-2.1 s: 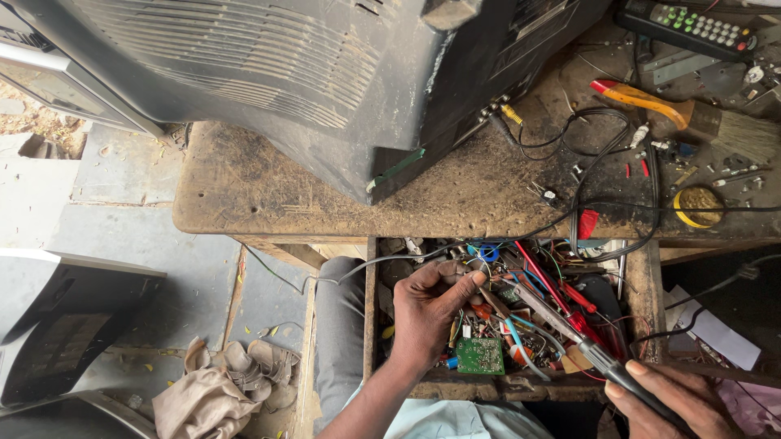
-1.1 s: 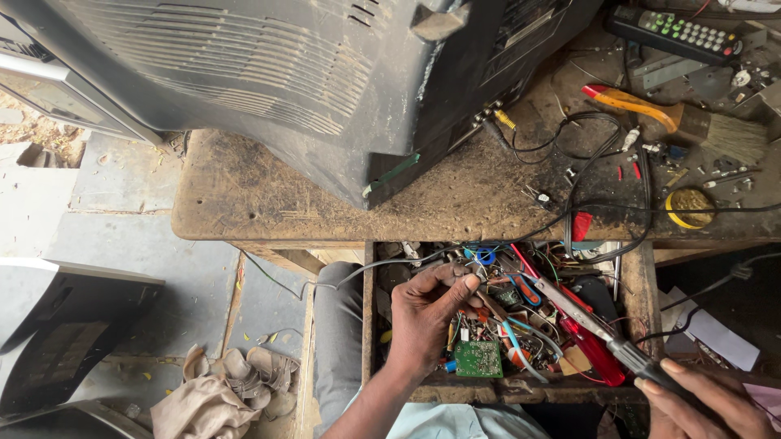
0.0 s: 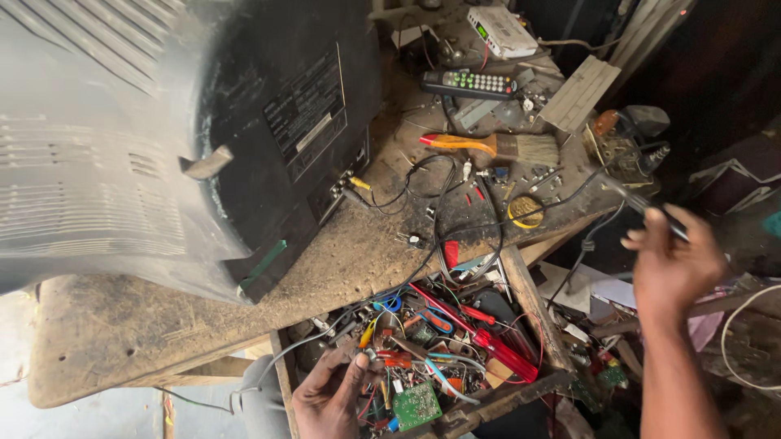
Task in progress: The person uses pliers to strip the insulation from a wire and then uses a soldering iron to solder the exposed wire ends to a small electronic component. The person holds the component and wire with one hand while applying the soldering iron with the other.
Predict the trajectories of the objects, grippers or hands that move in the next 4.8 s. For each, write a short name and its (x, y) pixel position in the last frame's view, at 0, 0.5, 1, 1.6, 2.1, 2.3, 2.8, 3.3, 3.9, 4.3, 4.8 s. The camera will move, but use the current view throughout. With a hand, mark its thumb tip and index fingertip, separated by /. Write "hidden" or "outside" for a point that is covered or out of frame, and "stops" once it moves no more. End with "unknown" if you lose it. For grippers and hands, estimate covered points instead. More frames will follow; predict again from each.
soldering iron: (643, 206) (579, 170) (556, 175) hidden hidden hidden hidden hidden hidden hidden hidden
pliers with light blue handles: (426, 357) (426, 357) (426, 357) (463, 355) (457, 394) (446, 392) (440, 396) (440, 392) (445, 392) (450, 393) (444, 397)
small metal electronic component: (365, 355) (356, 356) (363, 346) (367, 343) (378, 338) (379, 337) (382, 339) (384, 341) (386, 341) (377, 336) (383, 342)
left hand: (361, 361)/(357, 341) (356, 362)/(352, 343) (366, 355)/(358, 336) (369, 348)/(375, 342) (373, 339)/(379, 327) (374, 338)/(379, 319) (377, 339)/(382, 324) (381, 342)/(384, 329) (382, 343)/(387, 330) (378, 344)/(380, 328) (386, 352)/(378, 334)
right hand: (654, 214)/(660, 209) (588, 188)/(593, 177) (455, 364)/(457, 333) (465, 372)/(454, 354) (466, 413)/(446, 395) (457, 412)/(434, 394) (452, 413)/(433, 405) (452, 410)/(433, 400) (453, 405)/(436, 402) (457, 409)/(438, 395) (453, 411)/(427, 393)

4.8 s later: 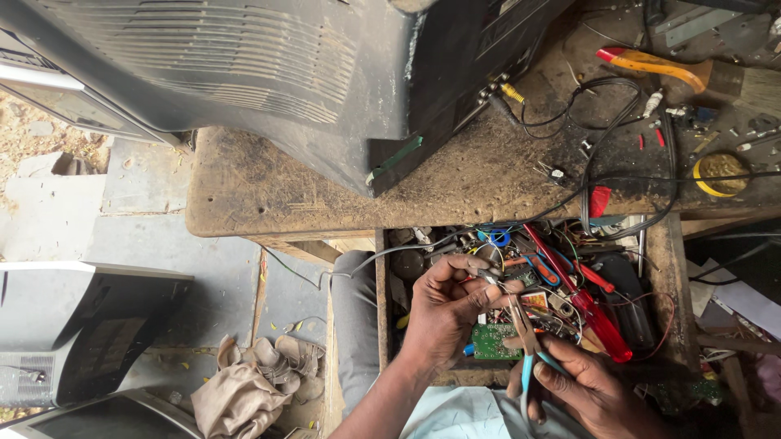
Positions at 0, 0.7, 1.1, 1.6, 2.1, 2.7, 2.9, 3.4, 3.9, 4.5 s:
left hand: (493, 289)/(487, 268) (500, 294)/(491, 273) (495, 290)/(488, 273) (494, 285)/(488, 271) (495, 286)/(487, 273) (495, 287)/(490, 275) (497, 286)/(496, 266) (499, 282)/(503, 258) (503, 287)/(506, 258) (505, 290)/(510, 261)
right hand: (541, 366)/(512, 339) (535, 359)/(508, 341) (530, 353)/(506, 341) (528, 348)/(494, 330) (532, 350)/(504, 342) (530, 349)/(503, 350) (535, 357)/(507, 347) (554, 361)/(521, 344) (550, 359)/(521, 346) (548, 356)/(525, 342)

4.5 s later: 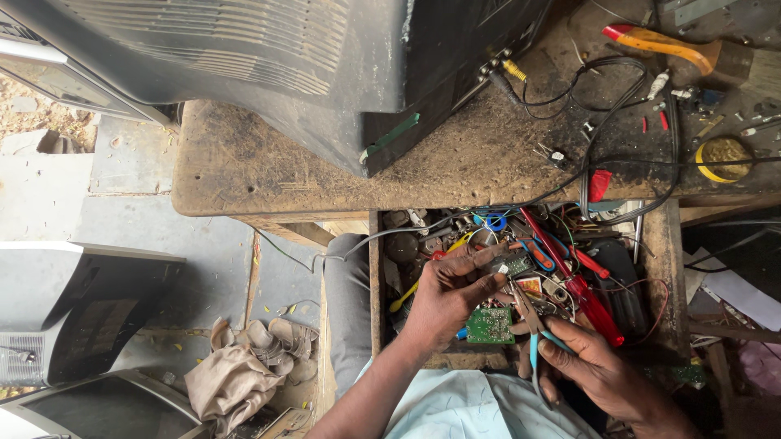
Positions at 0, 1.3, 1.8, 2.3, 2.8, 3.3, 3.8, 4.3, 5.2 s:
left hand: (503, 278)/(509, 248) (503, 278)/(508, 247) (496, 277)/(496, 259) (504, 283)/(504, 268) (505, 285)/(511, 270) (505, 285)/(513, 273) (503, 282)/(505, 265) (511, 287)/(513, 275) (509, 287)/(518, 276)
right hand: (544, 345)/(520, 330) (547, 348)/(521, 334) (546, 350)/(518, 340) (541, 342)/(507, 326) (550, 339)/(504, 318) (552, 340)/(518, 342) (552, 352)/(524, 338) (546, 349)/(514, 337) (534, 341)/(506, 331)

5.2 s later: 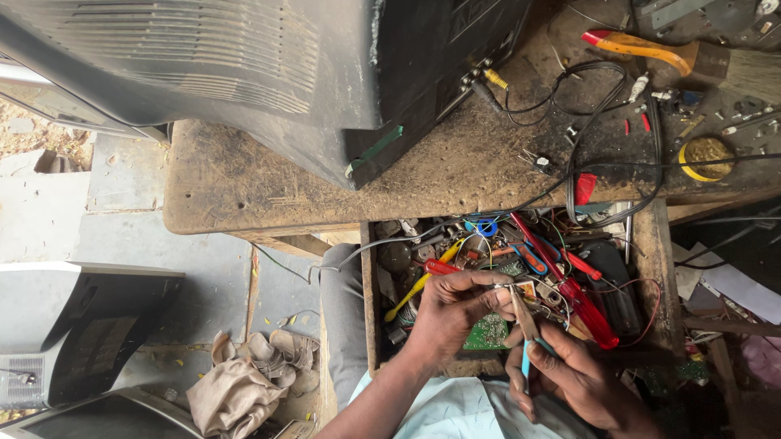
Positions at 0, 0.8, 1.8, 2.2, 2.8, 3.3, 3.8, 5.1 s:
pliers with light blue handles: (531, 337) (536, 334) (530, 337) (526, 337) (525, 335) (525, 334) (557, 320) (533, 342)
left hand: (503, 293)/(512, 282) (508, 291)/(519, 279) (504, 292)/(514, 281) (502, 289)/(511, 282) (504, 288)/(512, 279) (503, 289)/(513, 282) (497, 285)/(505, 270) (498, 270)/(507, 253)
right hand: (532, 347)/(504, 337) (535, 347)/(505, 327) (532, 349)/(503, 335) (526, 347)/(499, 330) (532, 345)/(500, 339) (532, 342)/(506, 346) (555, 334)/(531, 318) (538, 358)/(510, 342)

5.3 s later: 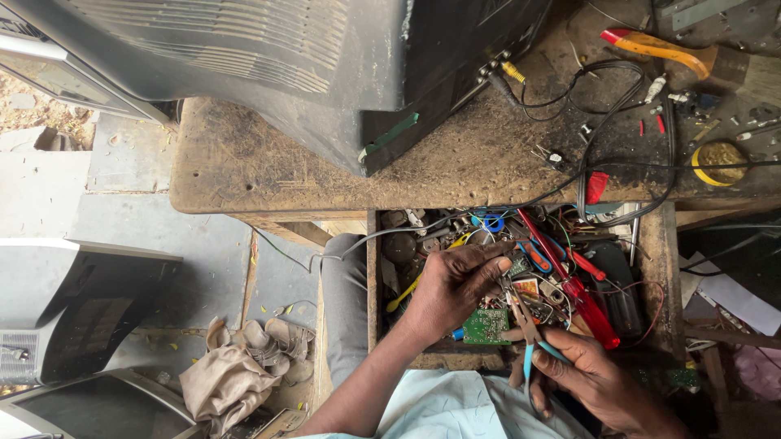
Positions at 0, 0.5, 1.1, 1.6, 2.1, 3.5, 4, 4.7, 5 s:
pliers with light blue handles: (532, 339) (532, 334) (525, 330) (547, 337) (547, 325) (534, 336) (534, 340) (561, 341) (589, 313)
left hand: (506, 266)/(515, 247) (508, 268)/(517, 252) (502, 262)/(512, 256) (496, 261)/(508, 254) (503, 271)/(509, 258) (509, 283)/(505, 267) (512, 287)/(503, 278) (508, 282)/(508, 273) (508, 281)/(514, 264)
right hand: (538, 354)/(507, 335) (533, 348)/(511, 334) (529, 340)/(505, 341) (551, 352)/(521, 340) (548, 341)/(523, 320) (539, 349)/(507, 340) (543, 348)/(512, 349) (568, 354)/(529, 343) (580, 330)/(555, 302)

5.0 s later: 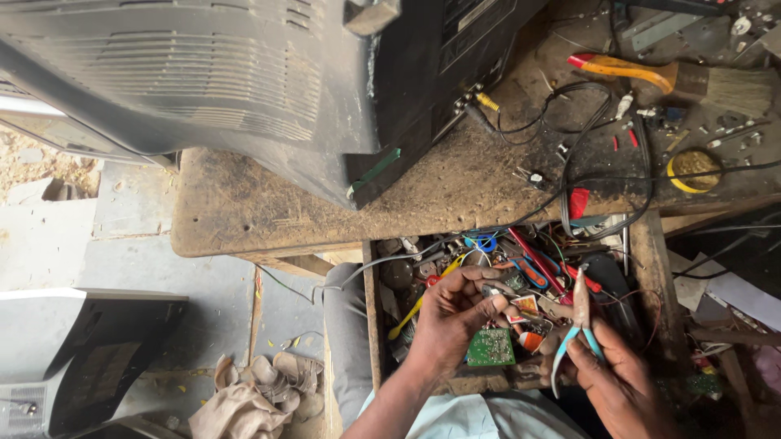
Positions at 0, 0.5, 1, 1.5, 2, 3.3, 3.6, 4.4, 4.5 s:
pliers with light blue handles: (580, 323) (570, 324) (526, 319) hidden hidden hidden hidden (533, 322) (533, 322)
small metal electronic component: (494, 293) (491, 288) (498, 297) (510, 305) (513, 304) (519, 307) (517, 312) (482, 295) (478, 294)
left hand: (496, 297)/(501, 280) (493, 297)/(492, 275) (492, 293)/(497, 284) (501, 298)/(510, 296) (502, 311)/(509, 292) (511, 336)/(514, 306) (508, 340)/(514, 315) (484, 309)/(485, 299) (480, 308)/(481, 295)
right hand: (571, 340)/(546, 314) (568, 348)/(554, 325) (525, 338)/(532, 299) (518, 328)/(516, 300) (530, 323)/(520, 305) (531, 317)/(523, 309) (525, 319)/(519, 312) (542, 200)/(558, 175) (531, 191)/(547, 172)

